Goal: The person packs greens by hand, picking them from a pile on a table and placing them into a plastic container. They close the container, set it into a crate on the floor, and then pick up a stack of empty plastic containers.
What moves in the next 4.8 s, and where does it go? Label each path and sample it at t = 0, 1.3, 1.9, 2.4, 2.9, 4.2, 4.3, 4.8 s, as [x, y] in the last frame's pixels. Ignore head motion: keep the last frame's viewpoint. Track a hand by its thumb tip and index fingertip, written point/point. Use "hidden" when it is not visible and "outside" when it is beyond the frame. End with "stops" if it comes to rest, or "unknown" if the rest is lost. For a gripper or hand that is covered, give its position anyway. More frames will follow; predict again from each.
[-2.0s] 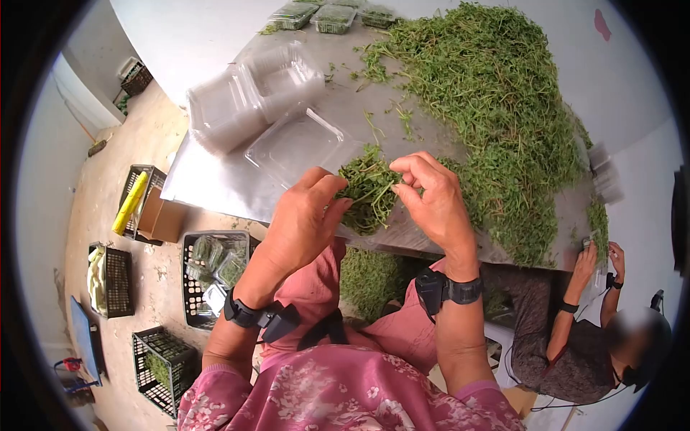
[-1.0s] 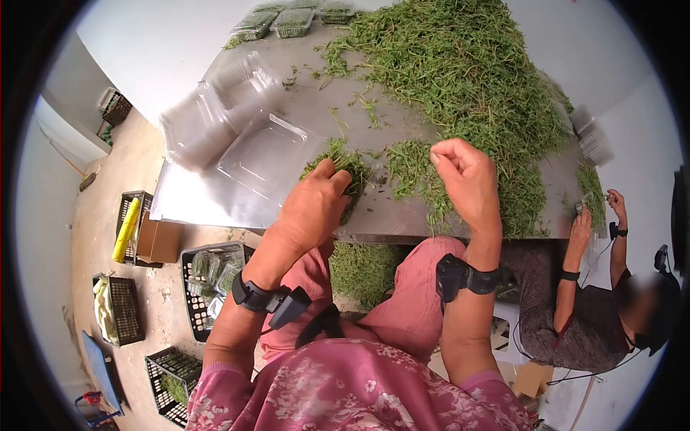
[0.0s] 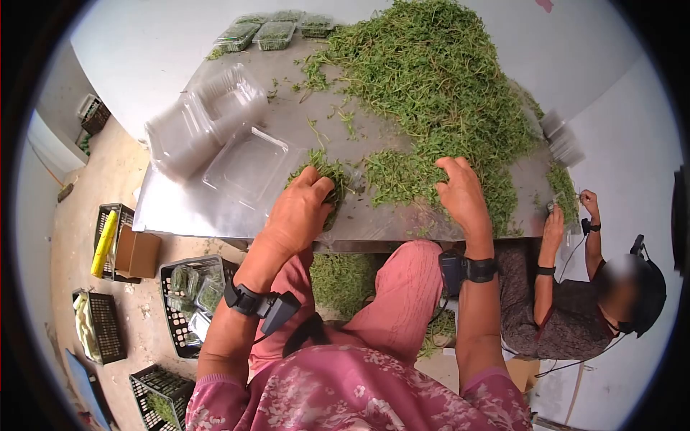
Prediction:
bunch of greens: [326, 183] [324, 181] [324, 184] [313, 190] [321, 184] [322, 180] [320, 180] [321, 195]
left hand: [327, 209]/[328, 191] [327, 209]/[327, 191] [305, 193]/[308, 177] [282, 201]/[285, 191] [316, 199]/[316, 183] [319, 205]/[328, 184] [319, 205]/[329, 184] [314, 202]/[313, 180]
right hand: [442, 187]/[441, 165] [391, 145]/[392, 142] [378, 145]/[380, 138] [336, 174]/[330, 164] [334, 163]/[331, 156] [343, 154]/[339, 148] [338, 160]/[334, 154] [330, 167]/[325, 162]

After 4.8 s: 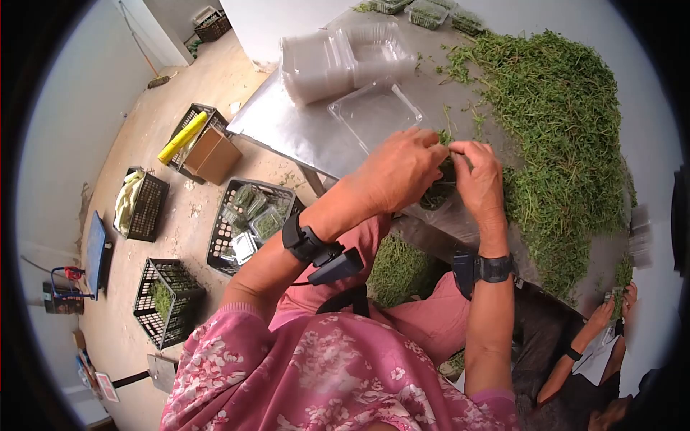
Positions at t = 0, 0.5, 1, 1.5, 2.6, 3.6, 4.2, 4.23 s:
clear plastic clamshell container: [390, 127] [390, 127] [390, 127] [390, 127] [390, 127] [390, 127] [396, 147] [397, 147]
left hand: [433, 179]/[441, 158] [427, 180]/[425, 162] [430, 179]/[432, 162] [393, 181]/[395, 169] [409, 176]/[401, 176] [358, 147]/[349, 147] [375, 147]/[370, 142] [376, 147]/[370, 141]
right hand: [457, 154]/[454, 148] [461, 152]/[460, 144] [459, 150]/[457, 144] [442, 166]/[449, 152] [432, 180]/[437, 162] [450, 155]/[455, 144] [424, 171]/[429, 159] [425, 170]/[430, 157]

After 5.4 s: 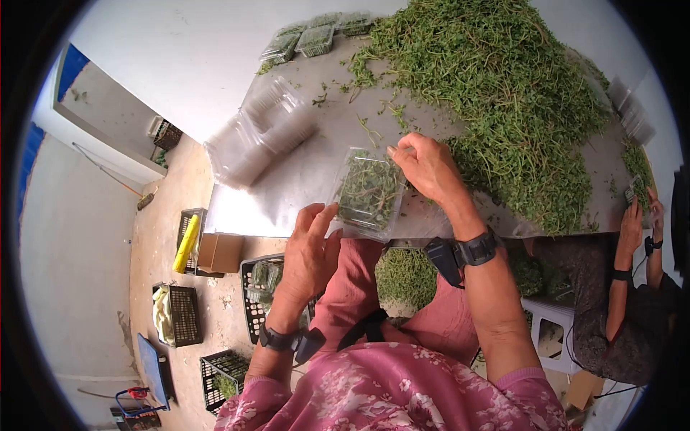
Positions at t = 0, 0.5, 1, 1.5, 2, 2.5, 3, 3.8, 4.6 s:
clear plastic clamshell container: [369, 192] [378, 199] [357, 224] [325, 282] [315, 322] [310, 333] [310, 331] [311, 331] [319, 321]
bunch of greens: [369, 192] [378, 199] [365, 222] [341, 276] [330, 314] [326, 325] [326, 324] [326, 324] [332, 314]
left hand: [334, 232]/[334, 205] [352, 241]/[338, 210] [342, 253]/[343, 241] [334, 302]/[332, 297] [325, 334]/[326, 341] [298, 294]/[298, 291] [309, 286]/[308, 288] [313, 286]/[312, 291] [307, 278]/[307, 286]
right hand: [391, 151]/[403, 148] [386, 153]/[401, 142] [363, 177]/[376, 170] [329, 237]/[334, 219] [320, 282]/[322, 271] [311, 290]/[308, 274] [306, 299]/[297, 265] [316, 307]/[315, 280] [345, 295]/[350, 295]

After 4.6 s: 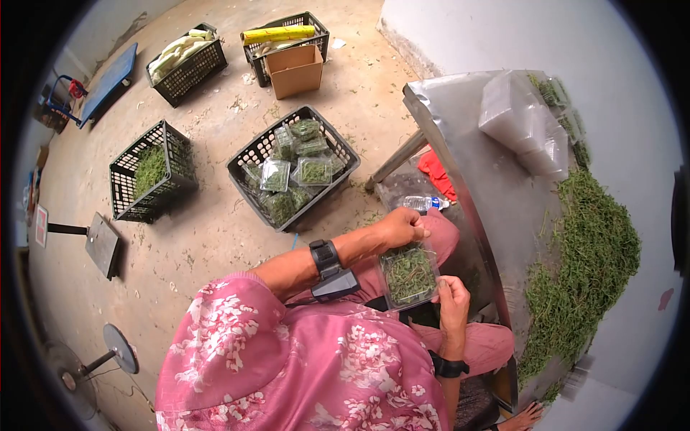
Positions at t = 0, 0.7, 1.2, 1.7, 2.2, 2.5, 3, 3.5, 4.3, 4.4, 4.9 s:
left hand: [430, 234]/[419, 237] [426, 230]/[415, 234] [427, 241]/[419, 244] [425, 247]/[421, 242] [419, 245]/[415, 245] [420, 242]/[412, 247] [424, 249]/[418, 241] [423, 247]/[419, 239] [417, 262]/[406, 243] [417, 263]/[406, 243] [425, 251]/[406, 248]

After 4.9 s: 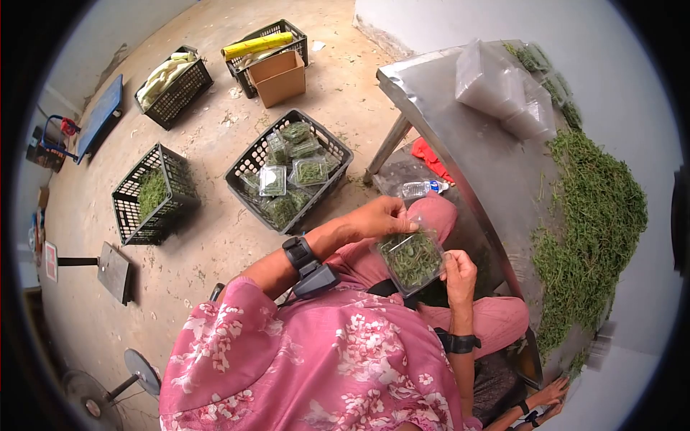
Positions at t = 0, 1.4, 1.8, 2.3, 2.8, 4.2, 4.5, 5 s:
clear plastic clamshell container: [411, 258] [288, 196] [259, 177] [255, 171] stops
bunch of greens: [411, 258] [288, 196] [259, 177] [255, 171] stops
left hand: [418, 226]/[400, 227] [264, 187]/[268, 200] [246, 190]/[251, 196] [312, 198]/[313, 202] [409, 173]/[404, 180] [478, 96]/[477, 64] [473, 99]/[469, 67] [474, 99]/[467, 68]
right hand: [446, 254]/[443, 258] [442, 247]/[440, 250] [435, 248]/[434, 252] [435, 250]/[434, 253] [448, 254]/[448, 255] [485, 87]/[490, 82] [473, 85]/[483, 87] [472, 83]/[482, 88]

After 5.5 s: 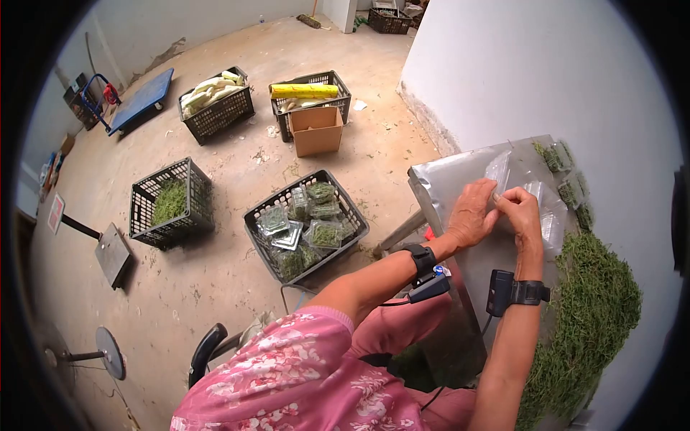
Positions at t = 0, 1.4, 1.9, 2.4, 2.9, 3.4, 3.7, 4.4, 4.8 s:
clear plastic clamshell container: hidden hidden hidden hidden hidden hidden [527, 193] [528, 184] [549, 186]
left hand: [496, 212]/[492, 182] [495, 212]/[492, 182] [499, 212]/[493, 183] [496, 215]/[494, 185] [495, 214]/[494, 184] [496, 215]/[493, 186] [493, 212]/[493, 185] [500, 217]/[507, 190] [502, 225]/[512, 207]
right hand: [495, 197]/[499, 200] [501, 192]/[503, 198] [506, 190]/[507, 199] [500, 198]/[504, 202] [503, 195]/[507, 204] [504, 200]/[508, 194] [498, 202]/[502, 185] [540, 200]/[537, 184] [546, 212]/[548, 196]

